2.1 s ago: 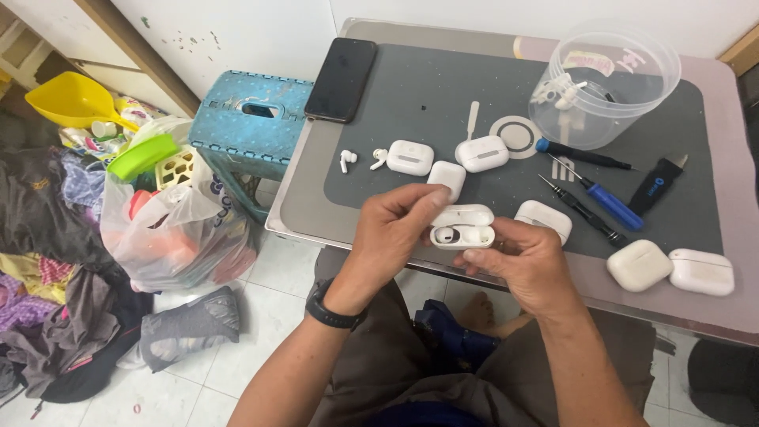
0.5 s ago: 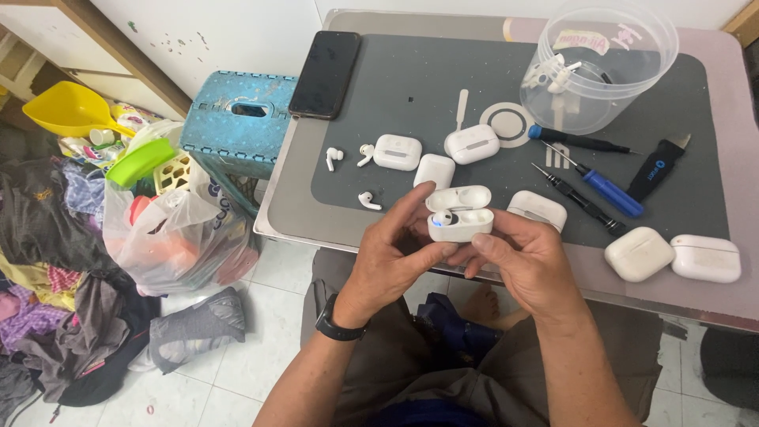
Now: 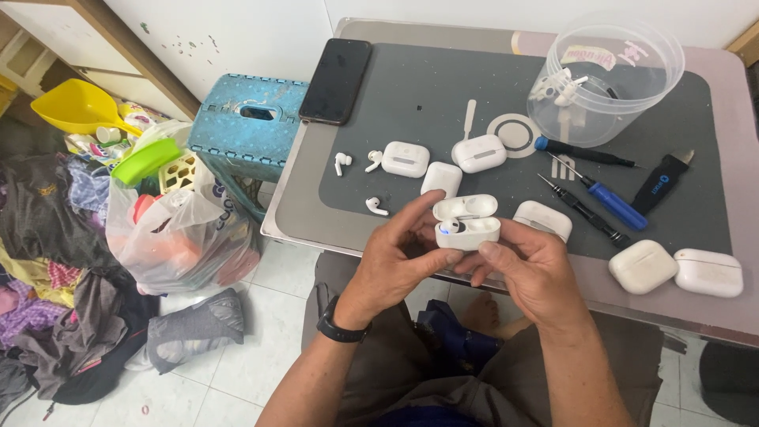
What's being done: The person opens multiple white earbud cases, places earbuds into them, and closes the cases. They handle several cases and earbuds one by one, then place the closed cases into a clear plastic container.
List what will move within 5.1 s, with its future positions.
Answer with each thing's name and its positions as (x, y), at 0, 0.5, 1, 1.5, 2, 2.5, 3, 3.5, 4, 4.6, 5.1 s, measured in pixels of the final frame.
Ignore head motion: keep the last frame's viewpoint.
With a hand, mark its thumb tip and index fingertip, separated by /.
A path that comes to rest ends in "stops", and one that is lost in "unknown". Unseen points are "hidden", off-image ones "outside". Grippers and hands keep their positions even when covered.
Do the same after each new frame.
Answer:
white earbud case: (466, 224) (467, 226) (454, 222) (449, 201) (475, 221) (468, 223) stops
off-white earbud case: (643, 266) (643, 266) (643, 266) (643, 266) (643, 266) (643, 266) (643, 266) (643, 266) (643, 266) (643, 266) (628, 263)
white oblong earbud case: (708, 273) (708, 273) (708, 273) (708, 273) (708, 273) (708, 273) (708, 273) (718, 263) (663, 66) (580, 110) (580, 110)
left hand: (457, 259)/(440, 191) (452, 254)/(446, 214) (455, 252)/(435, 199) (457, 229)/(440, 183) (484, 249)/(455, 213) (365, 196)/(364, 175) (370, 167)/(355, 179) (370, 162)/(350, 171) outside/(570, 12) outside/(563, 8) (393, 178)/(413, 141)
right hand: (482, 246)/(471, 221) (481, 242)/(471, 219) (485, 240)/(477, 216) (446, 389)/(437, 375) outside/(589, 401) (734, 367)/(748, 341) outside (697, 276)/(742, 247) (662, 84)/(694, 34) (645, 91)/(661, 52) (620, 296)/(647, 259)

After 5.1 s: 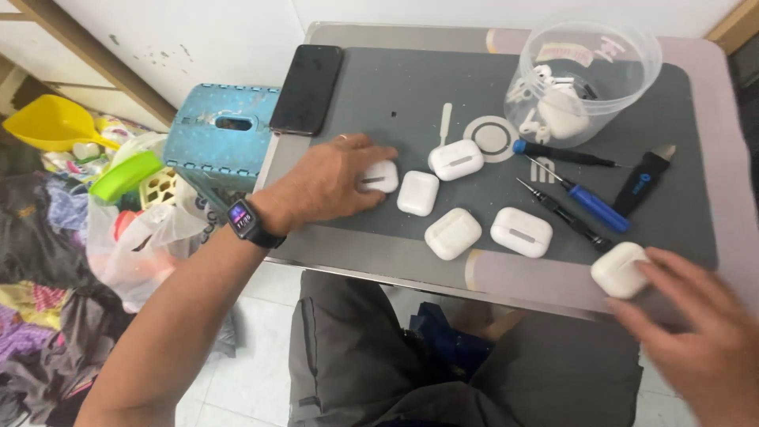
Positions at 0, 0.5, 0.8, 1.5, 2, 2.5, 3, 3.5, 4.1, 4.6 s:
white earbud case: (452, 234) (452, 234) (452, 234) (452, 234) (461, 220) hidden hidden hidden hidden hidden
white earbud case with grey hinge: (377, 177) (462, 153) (458, 103) hidden hidden hidden hidden hidden hidden hidden
white earbud case with grey hinge: (455, 159) (479, 155) (484, 103) hidden hidden hidden hidden hidden hidden hidden
off-white earbud case: (621, 269) (627, 270) (535, 222) (609, 154) hidden hidden hidden hidden hidden hidden
clear plastic container: (581, 81) (581, 81) (581, 81) (581, 81) (581, 81) (581, 81) (590, 74) (496, 87) (473, 139) (473, 139)
blue-handled screwdriver: (591, 203) (591, 203) (591, 203) (591, 203) (591, 203) (591, 203) (595, 208) (600, 213) (609, 231) (608, 241)
black precision screwdriver: (566, 216) (566, 216) (566, 216) (566, 216) (566, 216) (566, 216) (566, 216) (566, 216) (573, 213) (579, 225)
left hand: (376, 191)/(395, 151) (462, 170)/(479, 132) (490, 121)/(488, 86) (574, 56)/(570, 29) (479, 235)/(463, 199) (613, 83)/(619, 42) (612, 100)/(603, 105) (513, 130)/(519, 111) (541, 245)/(548, 237) (603, 284)/(612, 278)
right hand: (615, 303)/(641, 264) (604, 283)/(651, 247) (517, 243)/(532, 209) (592, 170)/(607, 127) (607, 66)/(625, 14) (684, 223)/(684, 210) (694, 216)/(689, 209) (622, 236)/(648, 216) (592, 243)/(622, 211) (667, 226)/(676, 210)

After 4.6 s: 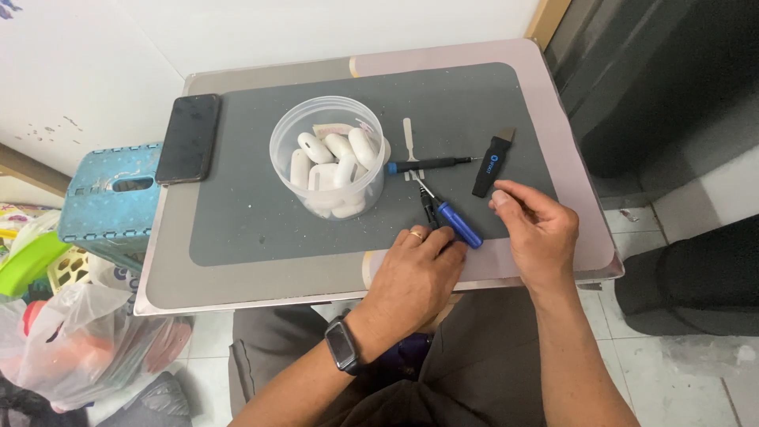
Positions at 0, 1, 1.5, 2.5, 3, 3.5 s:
blue-handled screwdriver: (454, 219) (499, 199) (584, 189) (496, 197) (487, 207) (487, 207)
black precision screwdriver: (428, 211) (468, 177) (568, 203) (479, 171) (478, 188) (478, 188)
black screwdriver with blue cap: (429, 164) (429, 164) (406, 170) (328, 159) (290, 154) hidden
black pry tool with metal tip: (493, 161) (493, 161) (493, 161) (423, 170) hidden hidden
left hand: (458, 256)/(465, 250) (464, 196)/(469, 177) (472, 171)/(485, 146) (374, 206)/(392, 167) (320, 160)/(338, 165) (317, 156)/(335, 159)
right hand: (493, 196)/(497, 182) (503, 202)/(504, 173) (562, 187)/(588, 158) (494, 203)/(492, 169) (496, 195)/(507, 171) (515, 195)/(521, 171)

